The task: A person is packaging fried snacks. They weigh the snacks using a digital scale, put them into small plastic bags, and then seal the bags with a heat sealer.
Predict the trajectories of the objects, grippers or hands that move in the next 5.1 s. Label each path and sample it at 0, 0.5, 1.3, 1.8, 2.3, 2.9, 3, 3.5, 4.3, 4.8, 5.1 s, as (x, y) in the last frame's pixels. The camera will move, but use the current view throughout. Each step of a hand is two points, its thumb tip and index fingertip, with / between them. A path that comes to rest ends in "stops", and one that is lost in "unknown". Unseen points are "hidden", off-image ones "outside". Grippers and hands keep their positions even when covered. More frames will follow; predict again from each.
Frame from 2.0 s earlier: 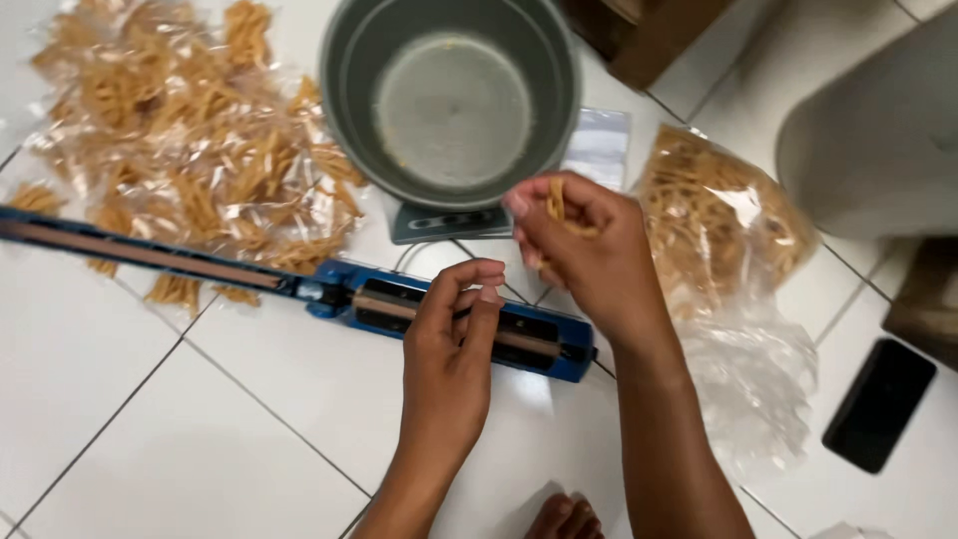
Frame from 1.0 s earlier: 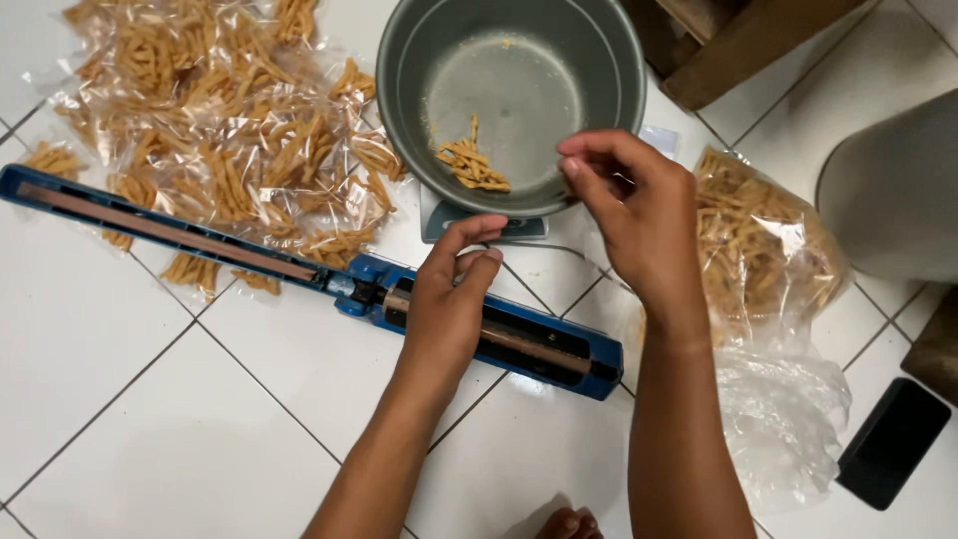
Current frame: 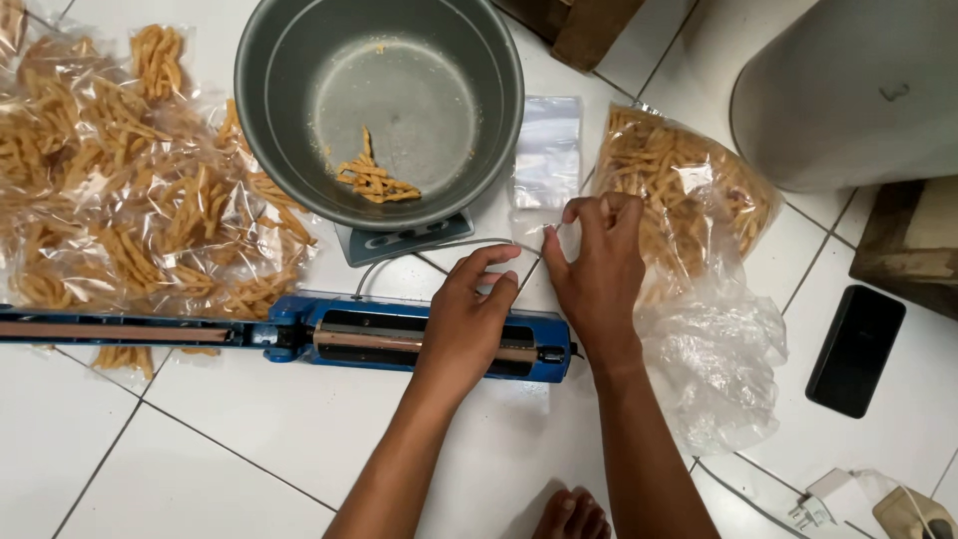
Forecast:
small clear plastic bag: (548, 228) (601, 201) (443, 381) (410, 386) (492, 363) (434, 358) (418, 358) (407, 365) (421, 431) (441, 426) (435, 424)
left hand: (511, 276)/(518, 249) (521, 274)/(527, 250) (436, 383)/(453, 376) (402, 384)/(412, 375) (482, 357)/(474, 362) (421, 362)/(432, 336) (408, 365)/(420, 339) (411, 387)/(415, 346) (394, 445)/(409, 376) (464, 464)/(437, 447) (470, 445)/(442, 419)
right hand: (554, 223)/(572, 222) (571, 199)/(620, 158) (447, 376)/(447, 367) (431, 372)/(434, 375) (510, 361)/(500, 353) (458, 343)/(439, 348) (438, 350)/(422, 353) (427, 360)/(426, 364) (466, 430)/(442, 426) (428, 474)/(405, 460) (433, 418)/(416, 444)

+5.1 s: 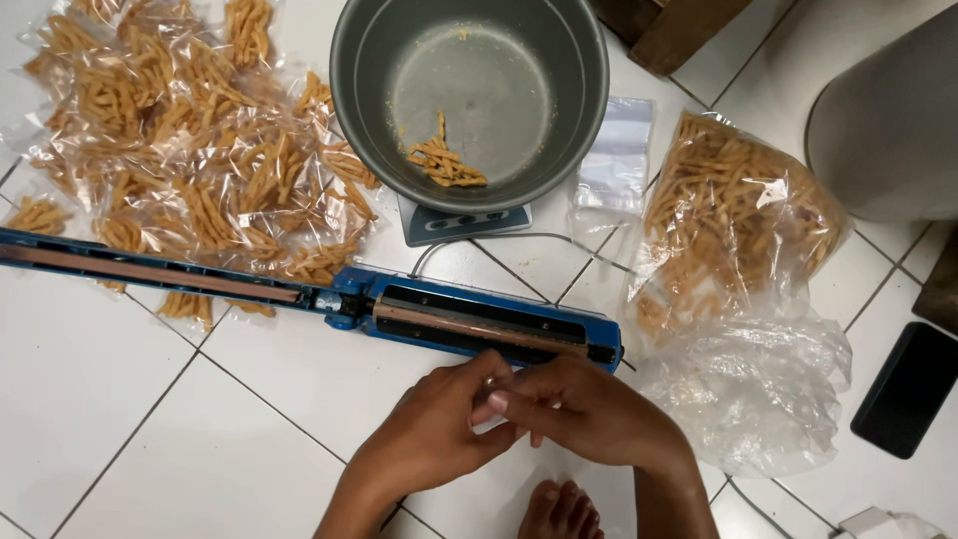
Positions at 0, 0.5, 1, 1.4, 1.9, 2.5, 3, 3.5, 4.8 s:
small clear plastic bag: (494, 404) (505, 376) (486, 376) (448, 357) (442, 245) (433, 244) (415, 246) (432, 249) (435, 230)
handful of fried snack sticks: (443, 162) (443, 162) (443, 162) (443, 162) (435, 161) (440, 168) (436, 155) (473, 192) (446, 187)
left hand: (524, 430)/(498, 401) (446, 339)/(448, 350) (451, 339)/(430, 315) (498, 371)/(478, 358) (479, 262)/(458, 261) (470, 254)/(457, 245) (452, 267)/(432, 258) (454, 268)/(438, 258) (477, 248)/(461, 231)
right hand: (497, 397)/(474, 421) (550, 379)/(514, 376) (540, 373)/(508, 382) (458, 335)/(444, 351) (427, 142)/(454, 133) (439, 171)/(434, 167) (445, 142)/(422, 140) (491, 186)/(483, 176) (456, 196)/(453, 186)

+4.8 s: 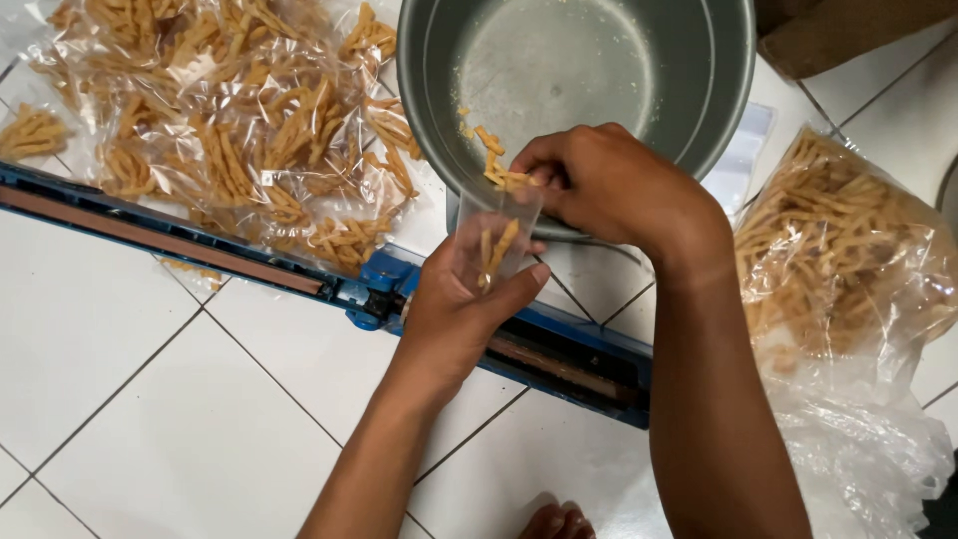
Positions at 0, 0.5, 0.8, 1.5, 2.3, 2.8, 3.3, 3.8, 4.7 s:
small clear plastic bag: (494, 240) (494, 238) (501, 252) (498, 267) (507, 273) (503, 267) (497, 271) (483, 252) (487, 246)
handful of fried snack sticks: (506, 177) (501, 172) (532, 151) (595, 215) (541, 244) (514, 254) (494, 271) (478, 246) (483, 241)
left hand: (542, 272)/(524, 246) (536, 271)/(518, 255) (538, 286)/(525, 252) (530, 298)/(511, 266) (548, 309)/(535, 263) (546, 303)/(534, 248) (545, 300)/(531, 239) (529, 281)/(509, 247) (532, 271)/(514, 236)
right hand: (520, 195)/(516, 178) (507, 192)/(490, 167) (545, 174)/(523, 146) (606, 235)/(581, 206) (565, 245)/(539, 225) (537, 223)/(518, 208) (508, 234)/(496, 229) (588, 176)/(571, 177) (506, 198)/(484, 191)

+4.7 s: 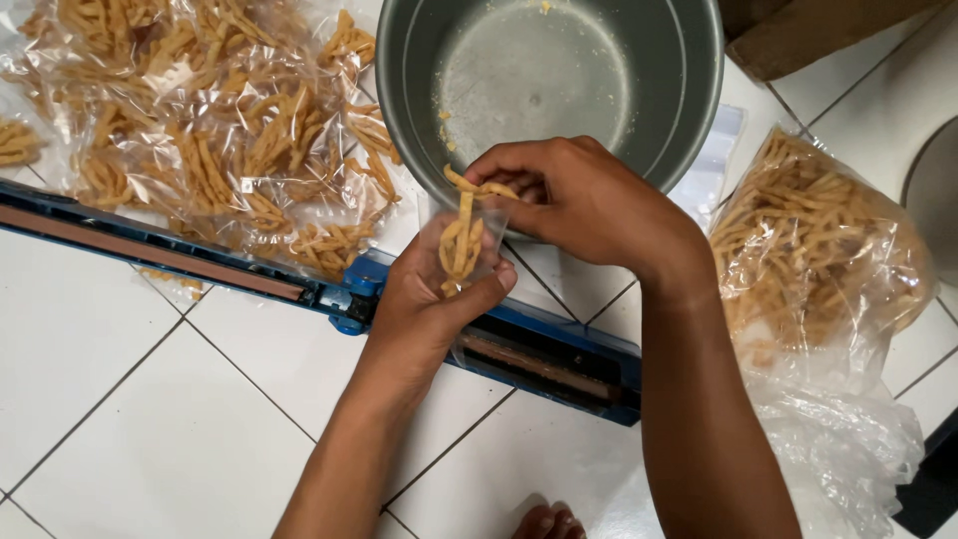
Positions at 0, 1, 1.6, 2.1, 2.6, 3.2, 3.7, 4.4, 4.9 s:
small clear plastic bag: (464, 247) (470, 255) (493, 281) (494, 291) (491, 321) (514, 380) (549, 417) (591, 429) (589, 424)
handful of fried snack sticks: (461, 243) (466, 255) (492, 278) (490, 288) (489, 321) hidden hidden hidden hidden
left hand: (510, 271)/(491, 236) (514, 292)/(493, 245) (537, 312)/(530, 255) (539, 327)/(528, 271) (546, 361)/(532, 277) (562, 395)/(543, 352) (528, 384)/(537, 376) (603, 484)/(578, 390) (569, 429)/(591, 390)
right hand: (481, 200)/(460, 193) (538, 201)/(521, 177) (535, 256)/(514, 251) (602, 237)/(564, 250) (490, 321)/(469, 305) (555, 421)/(546, 375) (628, 407)/(587, 422) (649, 426)/(654, 414) (626, 418)/(621, 410)

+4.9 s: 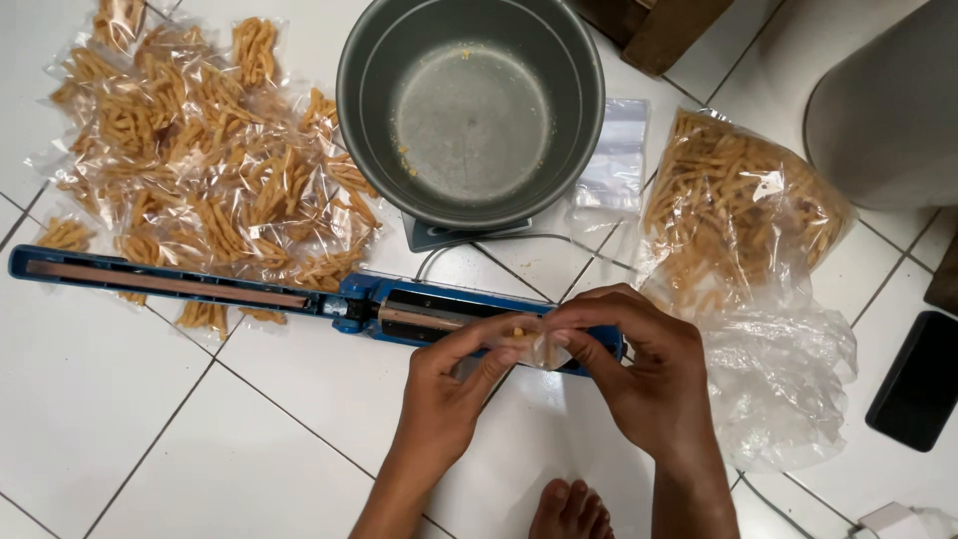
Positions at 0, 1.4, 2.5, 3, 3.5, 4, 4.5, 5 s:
small clear plastic bag: (533, 343) (525, 320) (506, 333) (510, 329) (502, 301) (492, 313) (489, 316) (483, 313)
left hand: (519, 351)/(535, 321) (504, 331)/(516, 301) (481, 311)/(498, 314) (480, 315)/(495, 315) (432, 308)/(465, 348) (475, 338)/(502, 347) (476, 348)/(498, 348) (456, 330)/(478, 330)
right hand: (559, 331)/(552, 324) (555, 320)/(557, 316) (534, 335)/(531, 322) (518, 333)/(517, 314) (534, 316)/(520, 316) (506, 368)/(510, 348) (534, 350)/(513, 369) (513, 348)/(501, 337)

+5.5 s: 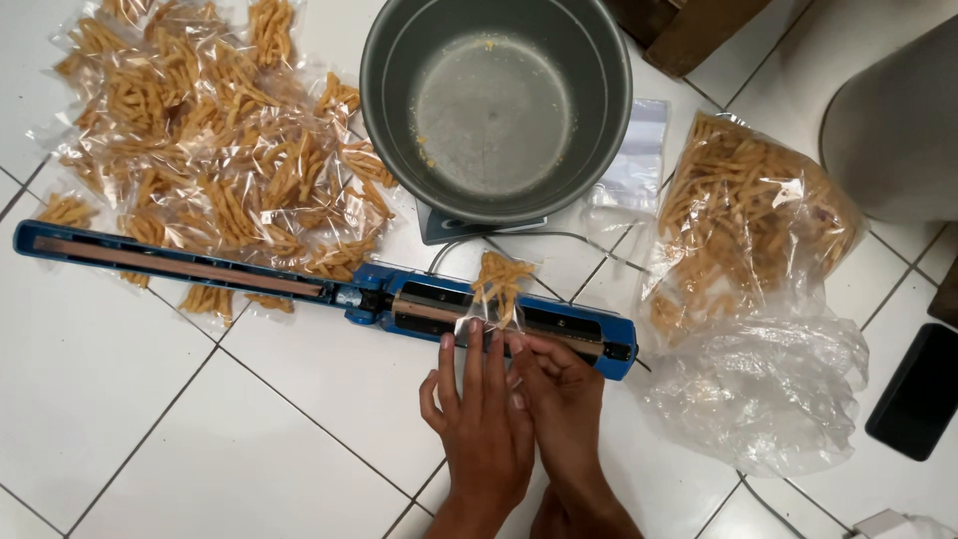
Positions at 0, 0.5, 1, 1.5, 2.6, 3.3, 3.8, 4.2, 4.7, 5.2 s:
small clear plastic bag: (497, 296) (495, 292) (493, 288) (491, 288) (494, 296) (495, 284) stops
blue heat sealer lever arm: (180, 265) (180, 265) (180, 265) (180, 265) (171, 271) (499, 333) (496, 322) (494, 323) (494, 324) (506, 329)
left hand: (512, 387)/(498, 335) (532, 383)/(509, 329) (532, 383)/(521, 334) (529, 385)/(522, 338) (513, 387)/(497, 324) (515, 388)/(521, 340) (517, 381)/(519, 342) (523, 378)/(516, 343) (519, 374)/(517, 346) (512, 382)/(514, 346)
right hand: (514, 346)/(507, 336) (536, 325)/(543, 279) (515, 312)/(494, 265) (503, 317)/(494, 262) (285, 312)/(220, 251) (617, 335)/(649, 324) (593, 320)/(570, 291) (594, 318)/(572, 290) (591, 319)/(570, 293) (621, 327)/(635, 306)

